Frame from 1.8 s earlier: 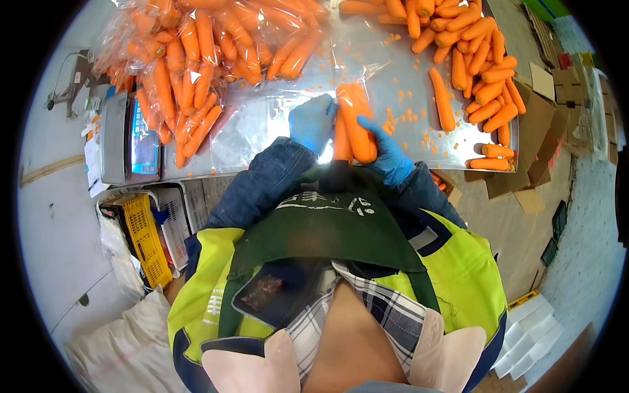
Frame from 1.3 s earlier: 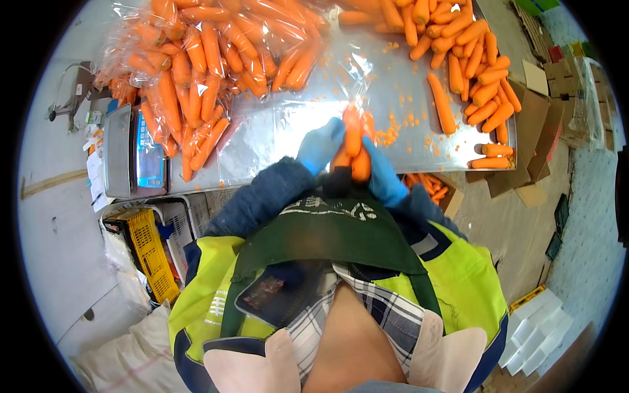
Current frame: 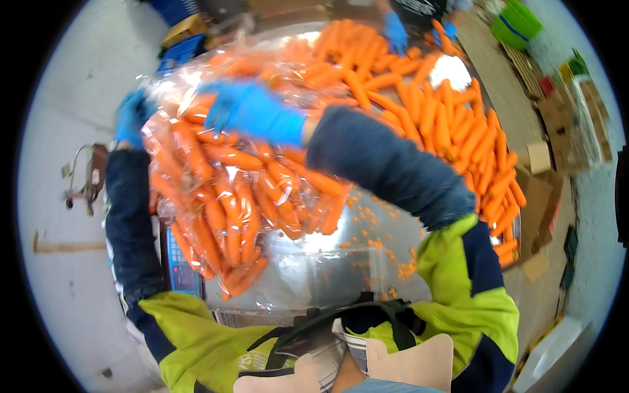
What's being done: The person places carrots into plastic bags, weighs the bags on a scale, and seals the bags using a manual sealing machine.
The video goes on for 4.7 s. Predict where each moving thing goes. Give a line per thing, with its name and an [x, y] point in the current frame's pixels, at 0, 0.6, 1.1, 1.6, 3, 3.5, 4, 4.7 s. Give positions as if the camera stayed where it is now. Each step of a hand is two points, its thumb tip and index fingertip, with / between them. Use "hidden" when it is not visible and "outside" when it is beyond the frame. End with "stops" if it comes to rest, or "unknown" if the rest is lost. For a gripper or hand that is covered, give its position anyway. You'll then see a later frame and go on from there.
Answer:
clear bag of carrots: [197, 106] [259, 86] stops
pair of carrots: hidden [412, 126] [409, 131] [408, 205] [351, 260] [292, 283] [116, 264] [152, 280]
clear plastic bag: hidden hidden hidden [369, 275] [342, 262] [279, 285] [103, 267] [161, 294]
left hand: [140, 93]/[142, 93] [182, 113]/[193, 96] [389, 119]/[364, 116] [388, 233]/[393, 203] [351, 286]/[348, 284] [214, 299]/[230, 287] [87, 279]/[93, 277] [162, 325]/[173, 323]
right hand: [219, 118]/[206, 99] [452, 141]/[453, 139] [447, 143]/[437, 131] [433, 205]/[415, 200] [370, 289]/[375, 250] [280, 288]/[256, 267] [102, 292]/[89, 281] [300, 304]/[290, 295]

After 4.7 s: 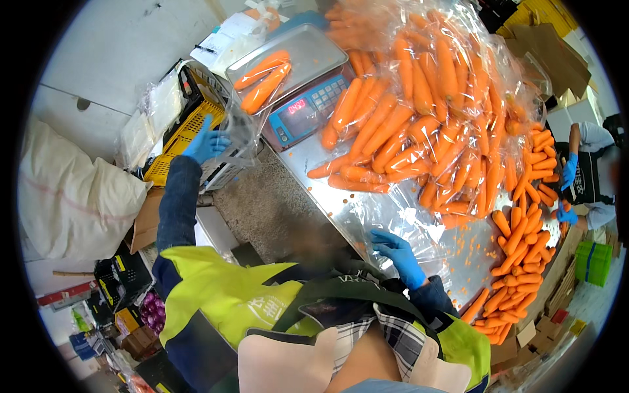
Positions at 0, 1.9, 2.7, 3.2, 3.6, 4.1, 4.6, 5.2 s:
bunch of carrots: hidden [506, 263] [289, 71] [266, 77] [280, 65] [446, 266] [439, 302] [432, 315]
clear plastic bag: hidden hidden hidden hidden hidden [422, 244] [414, 260] [420, 261]
left hand: [215, 120]/[225, 130] [509, 253]/[503, 249] [296, 92]/[292, 84] [249, 38]/[242, 40] [288, 79]/[272, 60] [435, 253]/[436, 234] [421, 280]/[423, 275] [419, 284]/[425, 277]
right hand: [379, 248]/[375, 233] [499, 282]/[499, 270] [393, 219]/[392, 196] [419, 221]/[415, 207] [422, 240]/[420, 225] [438, 272]/[438, 248] [432, 313]/[461, 300] [423, 323]/[438, 305]

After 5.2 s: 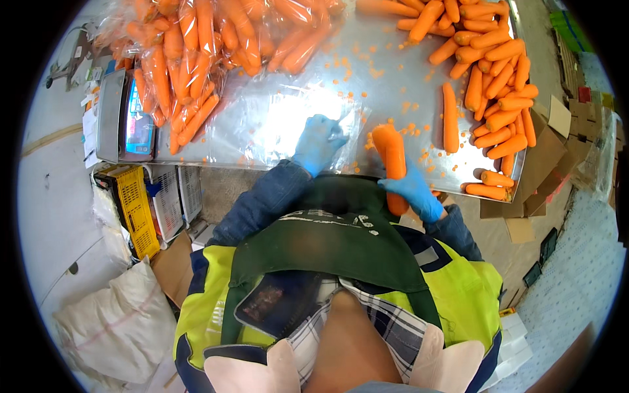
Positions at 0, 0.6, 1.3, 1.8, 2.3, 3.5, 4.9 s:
bunch of carrots: [392, 162] [376, 146] [358, 125] [168, 126] [55, 129] [101, 153] hidden
clear plastic bag: [314, 120] [318, 124] [346, 93] [174, 108] [55, 121] [104, 164] [123, 18]
left hand: [341, 141]/[339, 128] [341, 130]/[338, 129] [344, 142]/[345, 145] [114, 111]/[162, 127] unknown
right hand: [381, 180]/[392, 146] [387, 174]/[397, 132] [348, 154]/[366, 113] [234, 35]/[218, 17] [173, 93]/[170, 84] [214, 143]/[211, 135] [263, 107]/[261, 95]

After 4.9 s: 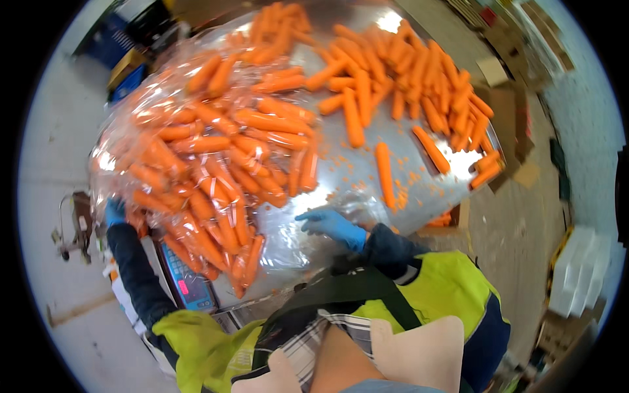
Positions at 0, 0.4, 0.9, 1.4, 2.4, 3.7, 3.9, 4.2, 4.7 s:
large carrots: [353, 118] [353, 118] [354, 105] [363, 120] [257, 253] [339, 218] [334, 222] [330, 237] [326, 246]
short carrot: hidden hidden hidden hidden hidden [343, 104] [343, 104] [343, 104] [372, 155]
left hand: [110, 196]/[113, 196] [247, 179]/[243, 166] [357, 133]/[341, 124] [366, 128]/[361, 124] [281, 260]/[254, 245] [341, 221]/[341, 219] [337, 226]/[337, 225] [333, 241]/[332, 238] [331, 246]/[332, 240]
right hand: [309, 227]/[300, 218] [420, 173]/[422, 163] [360, 117]/[369, 103] [370, 140]/[364, 126] [281, 244]/[266, 223] [368, 162]/[372, 140] [350, 120]/[344, 102] [332, 91]/[323, 81] [374, 131]/[367, 125]

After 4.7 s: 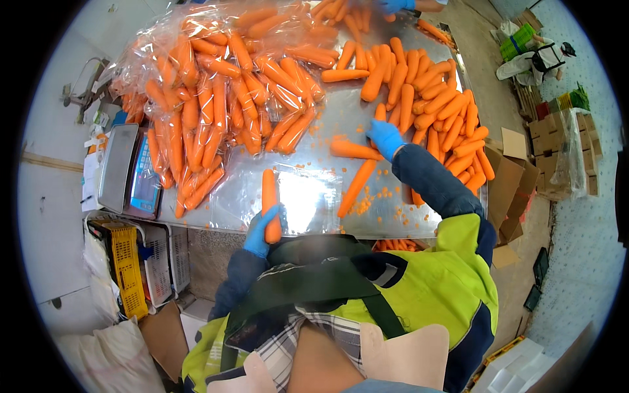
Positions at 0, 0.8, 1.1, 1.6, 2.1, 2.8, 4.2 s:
large carrots: [270, 205] [266, 199] [292, 178] [350, 190] [348, 200] [317, 185] [115, 187]
thick carrot: [375, 79] [331, 118] [291, 172] [356, 184] [350, 190] [323, 176] [120, 192]
clear plastic bag: [305, 201] [305, 201] [305, 201] [281, 198] [281, 199] [304, 177] [120, 205]
left hand: [275, 210]/[281, 208] [265, 204]/[256, 184] [270, 159]/[272, 154] [316, 199]/[310, 195] [310, 201]/[306, 199] [295, 200]/[288, 199] [104, 245]/[120, 241]
right hand: [372, 137]/[369, 129] [340, 122]/[322, 120] [297, 193]/[295, 166] [348, 214]/[363, 169] [357, 217]/[355, 177] [315, 209]/[327, 168] [173, 226]/[168, 225]

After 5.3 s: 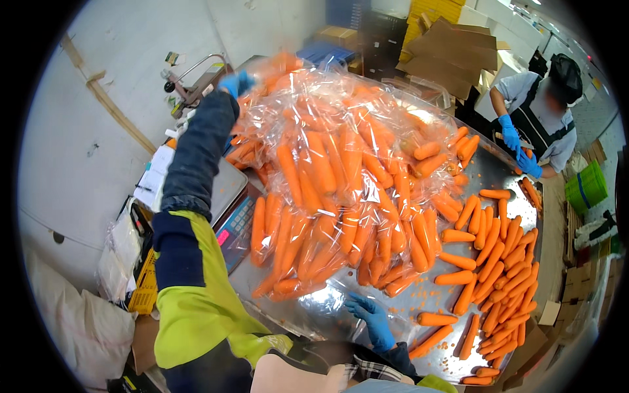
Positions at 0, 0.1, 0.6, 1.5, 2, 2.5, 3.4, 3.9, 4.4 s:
large carrots: [275, 71] [329, 78] hidden hidden hidden hidden hidden hidden hidden
clear plastic bag: [265, 77] [319, 84] hidden hidden hidden hidden hidden hidden hidden
thick carrot: hidden hidden [465, 295] [462, 296] [436, 325] [414, 329] [356, 317] [372, 340] [360, 338]
tapered carrot: hidden hidden [475, 315] [478, 323] [461, 334] [433, 334] [375, 323] [484, 293] [469, 279]
left hand: [278, 67]/[283, 73] [292, 89]/[295, 95] [270, 71]/[259, 67] [457, 302]/[458, 288] [429, 334]/[440, 312] [414, 332]/[418, 320] [367, 325]/[365, 306] [382, 340]/[385, 328] [370, 337]/[366, 323]
right hand: [363, 307]/[361, 296] [366, 309]/[365, 298] [393, 341]/[398, 330] [475, 329]/[470, 316] [454, 346]/[452, 324] [434, 341]/[426, 322] [359, 338]/[375, 314] [473, 296]/[487, 287] [456, 292]/[471, 276]

